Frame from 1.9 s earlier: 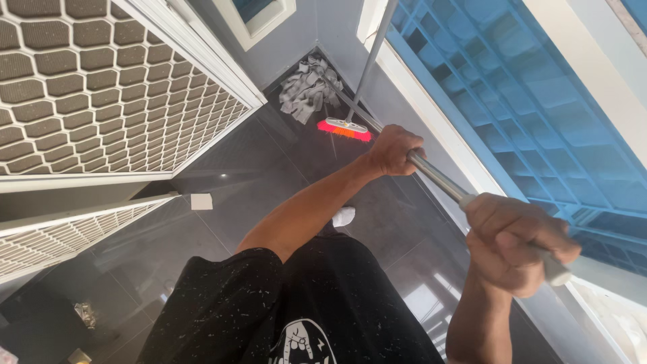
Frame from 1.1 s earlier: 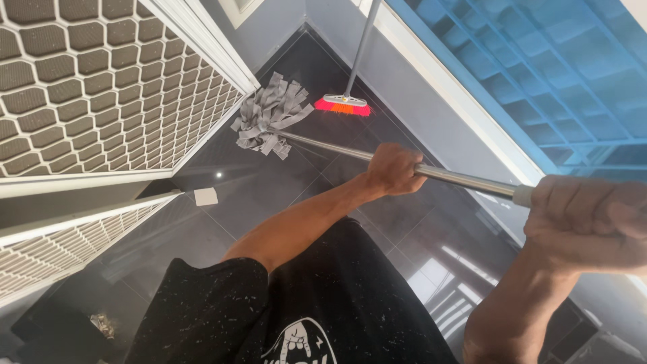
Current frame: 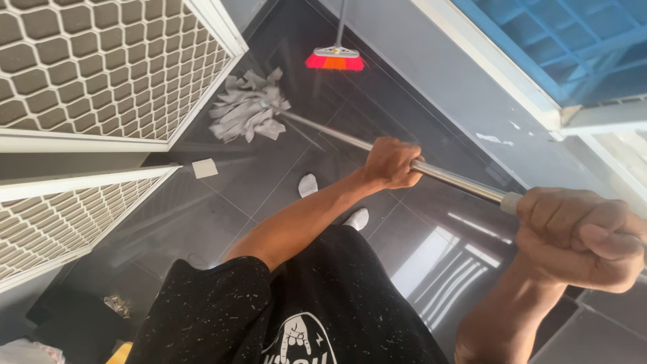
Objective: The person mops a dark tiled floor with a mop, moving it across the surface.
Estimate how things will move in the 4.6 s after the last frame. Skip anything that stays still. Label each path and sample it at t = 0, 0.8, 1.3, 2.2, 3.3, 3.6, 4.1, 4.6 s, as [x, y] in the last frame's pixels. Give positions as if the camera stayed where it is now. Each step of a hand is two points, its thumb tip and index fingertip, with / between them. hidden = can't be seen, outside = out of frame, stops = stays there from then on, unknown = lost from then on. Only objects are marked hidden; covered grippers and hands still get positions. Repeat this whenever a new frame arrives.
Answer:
mop with gray strips and metal handle: [426, 169] [468, 216] [518, 228] [405, 283] [427, 319] [433, 310] [476, 333] [515, 328]
left hand: [419, 160]/[404, 169] [448, 207]/[436, 214] [503, 212]/[489, 218] [394, 268]/[382, 277] [419, 291]/[412, 295] [426, 263]/[415, 268] [460, 306]/[450, 311] [502, 290]/[487, 295]
right hand: [570, 225]/[589, 247] outside/[642, 262] outside [520, 288]/[515, 306] outside outside outside outside

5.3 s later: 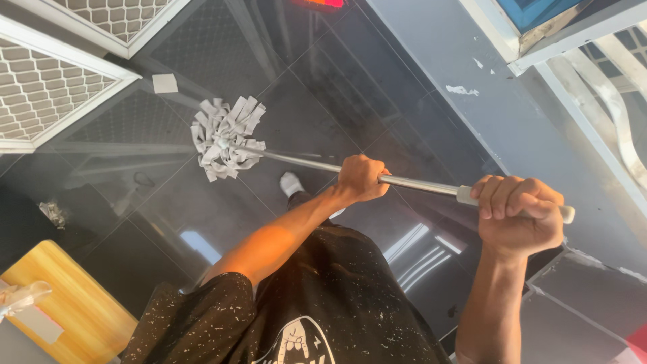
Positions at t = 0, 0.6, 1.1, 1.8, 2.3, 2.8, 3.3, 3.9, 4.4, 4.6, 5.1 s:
mop with gray strips and metal handle: [394, 181] [477, 132] [486, 129] [563, 92] [578, 96] [622, 107] [601, 139] [575, 168] [566, 206] [556, 211] [593, 220]
left hand: [385, 175]/[376, 182] [474, 125]/[452, 135] [473, 128]/[457, 139] [532, 94]/[508, 103] [533, 100]/[520, 108] [575, 106]/[563, 113] [566, 138]/[564, 139] [555, 155]/[528, 159] [539, 191]/[523, 196] [534, 198]/[527, 202] [569, 191]/[542, 196]
right hand: [534, 199]/[512, 218] [639, 233]/[584, 216] outside outside outside outside outside outside outside outside outside

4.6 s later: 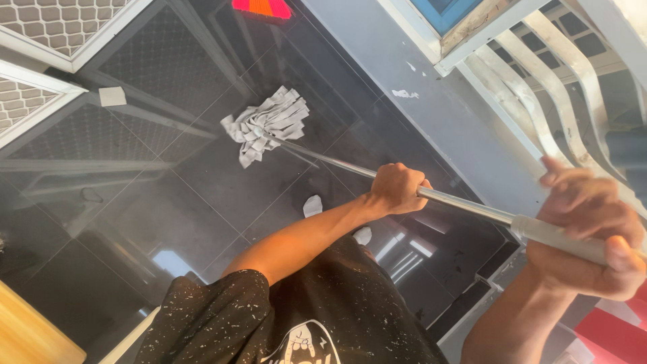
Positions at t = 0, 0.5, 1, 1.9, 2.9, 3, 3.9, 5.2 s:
mop with gray strips and metal handle: [431, 194] [461, 201] [500, 237] [535, 279] [471, 339] [476, 332] outside outside
left hand: [425, 186]/[421, 190] [459, 178]/[438, 185] [479, 213]/[461, 224] [517, 244]/[494, 252] [465, 294]/[442, 292] [466, 290]/[443, 288] [501, 345]/[478, 347] [435, 354]/[416, 354]
right hand: [617, 247]/[570, 235] [576, 329]/[518, 288] outside outside outside outside outside outside

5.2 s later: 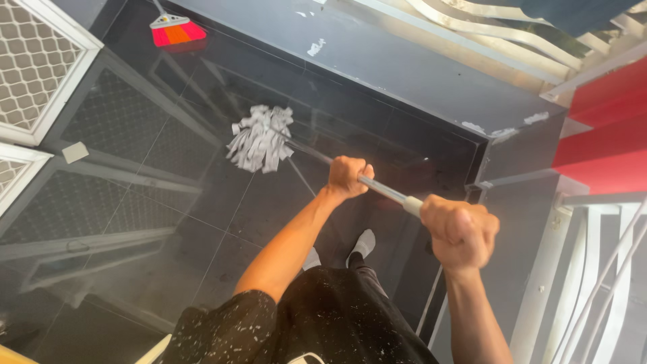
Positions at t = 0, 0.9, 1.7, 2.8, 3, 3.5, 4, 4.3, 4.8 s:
mop with gray strips and metal handle: [372, 185] [340, 238] [364, 264] [268, 234] [256, 233] [221, 209] [247, 173] [244, 162] [210, 124]
left hand: [371, 166]/[356, 176] [340, 220]/[327, 235] [360, 247]/[349, 261] [284, 214]/[272, 232] [273, 218]/[262, 235] [252, 187]/[239, 199] [263, 170]/[258, 183] [259, 160]/[251, 175] [240, 118]/[227, 134]
right hand: [469, 217]/[467, 244] [469, 237]/[454, 266] [498, 261]/[490, 297] [368, 228]/[372, 261] [349, 202]/[350, 243] [250, 253]/[263, 280] [322, 111]/[326, 156] [315, 98]/[316, 140] [222, 114]/[242, 151]

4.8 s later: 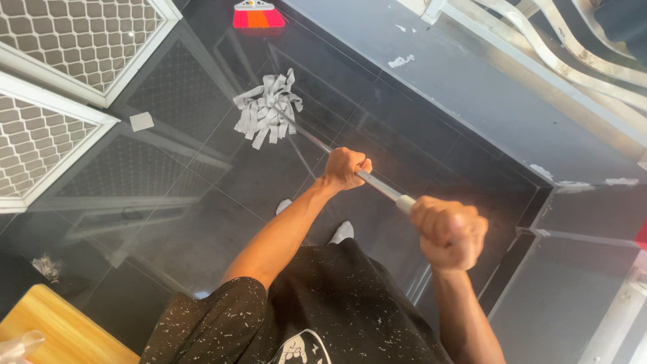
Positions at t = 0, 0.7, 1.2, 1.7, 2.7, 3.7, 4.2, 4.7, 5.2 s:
mop with gray strips and metal handle: [368, 178] [330, 156] [340, 124] [324, 136] [313, 107] [302, 94] [284, 115] [262, 88] [281, 111]
left hand: [368, 159]/[352, 172] [329, 152]/[318, 165] [350, 118]/[332, 131] [325, 138]/[312, 152] [320, 105]/[309, 122] [317, 92]/[304, 107] [295, 120]/[285, 136] [289, 88]/[275, 102] [295, 113]/[285, 127]
right hand: [458, 220]/[450, 247] [431, 135]/[426, 165] [416, 134]/[414, 165] [422, 105]/[421, 135] [405, 65]/[410, 104] [375, 72]/[380, 105] [377, 34]/[380, 77] [289, 81]/[298, 113] [375, 65]/[375, 108]

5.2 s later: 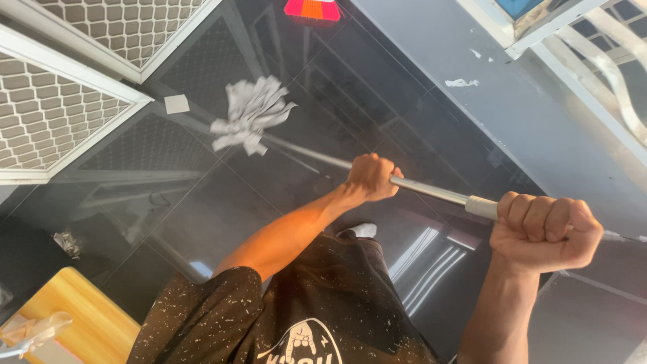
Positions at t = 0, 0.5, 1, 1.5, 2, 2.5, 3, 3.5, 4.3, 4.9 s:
mop with gray strips and metal handle: [403, 183] [428, 180] [458, 135] [414, 130] [423, 69] [400, 89] [397, 54] [379, 67] [366, 6] outside
left hand: [399, 171]/[384, 182] [419, 169]/[402, 180] [445, 128]/[427, 139] [401, 129]/[387, 143] [421, 73]/[402, 87] [391, 98]/[377, 111] [390, 60]/[374, 73] [372, 81]/[362, 92] [369, 25]/[353, 39] [359, 19]/[344, 33]
right hand: [579, 207]/[555, 240] [613, 222]/[579, 251] [646, 164]/[623, 195] [592, 100]/[565, 138] [571, 71]/[552, 114] [578, 22]/[553, 71] [530, 39]/[514, 82] outside/[519, 44] outside outside

